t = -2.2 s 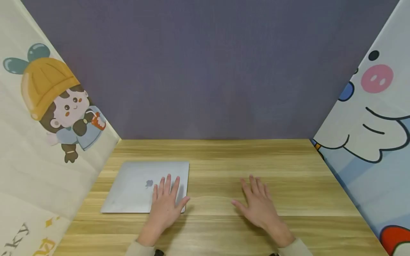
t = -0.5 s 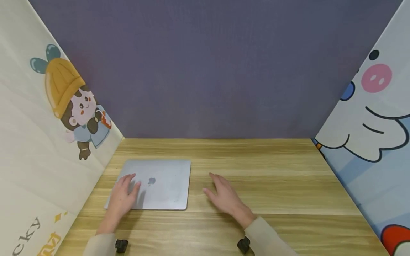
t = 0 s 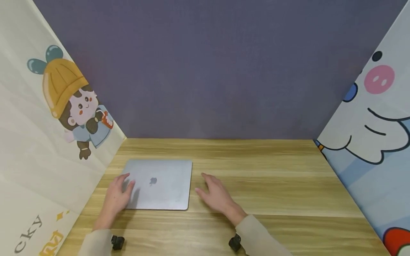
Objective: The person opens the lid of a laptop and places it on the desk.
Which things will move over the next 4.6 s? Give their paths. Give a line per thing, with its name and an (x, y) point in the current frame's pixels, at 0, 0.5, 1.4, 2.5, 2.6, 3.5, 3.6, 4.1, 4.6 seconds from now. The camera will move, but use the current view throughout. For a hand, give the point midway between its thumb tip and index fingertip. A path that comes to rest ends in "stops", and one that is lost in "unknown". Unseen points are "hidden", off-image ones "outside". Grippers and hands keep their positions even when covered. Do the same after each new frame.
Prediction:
silver laptop: (152, 183) (152, 183) (151, 184) (156, 185) (157, 185) (166, 188) (167, 188) (172, 190) (178, 191)
left hand: (131, 179) (125, 179) (120, 181) (127, 183) (128, 184) (135, 188) (136, 189) (141, 190) (146, 192)
right hand: (200, 182) (195, 179) (181, 184) (185, 184) (186, 184) (195, 189) (196, 189) (201, 191) (207, 192)

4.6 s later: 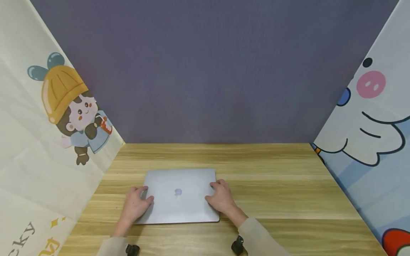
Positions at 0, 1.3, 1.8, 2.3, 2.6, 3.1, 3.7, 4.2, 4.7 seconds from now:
silver laptop: (178, 196) (191, 200) (197, 200) (202, 200) (205, 200) (208, 200) stops
left hand: (149, 195) (162, 198) (168, 198) (174, 198) (176, 198) (180, 198) (183, 198) (183, 198) (183, 202)
right hand: (210, 193) (224, 198) (230, 198) (235, 198) (237, 198) (242, 199) stops

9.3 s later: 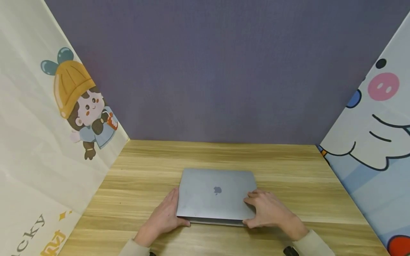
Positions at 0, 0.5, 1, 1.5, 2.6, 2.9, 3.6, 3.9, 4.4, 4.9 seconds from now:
silver laptop: (218, 196) (218, 196) (219, 195) (219, 196) (219, 194) (220, 195) (220, 193) (220, 189) (219, 187) (220, 183)
right hand: (247, 214) (247, 212) (247, 211) (247, 211) (251, 186) (251, 179) (251, 166) (252, 159) (251, 153) (249, 143)

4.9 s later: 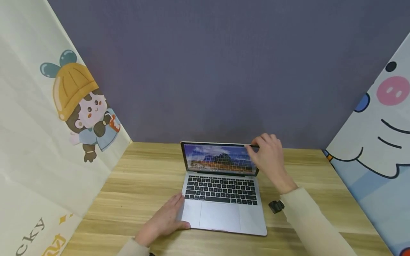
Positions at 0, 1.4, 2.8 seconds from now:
right hand: (252, 147) (248, 133) (249, 135)

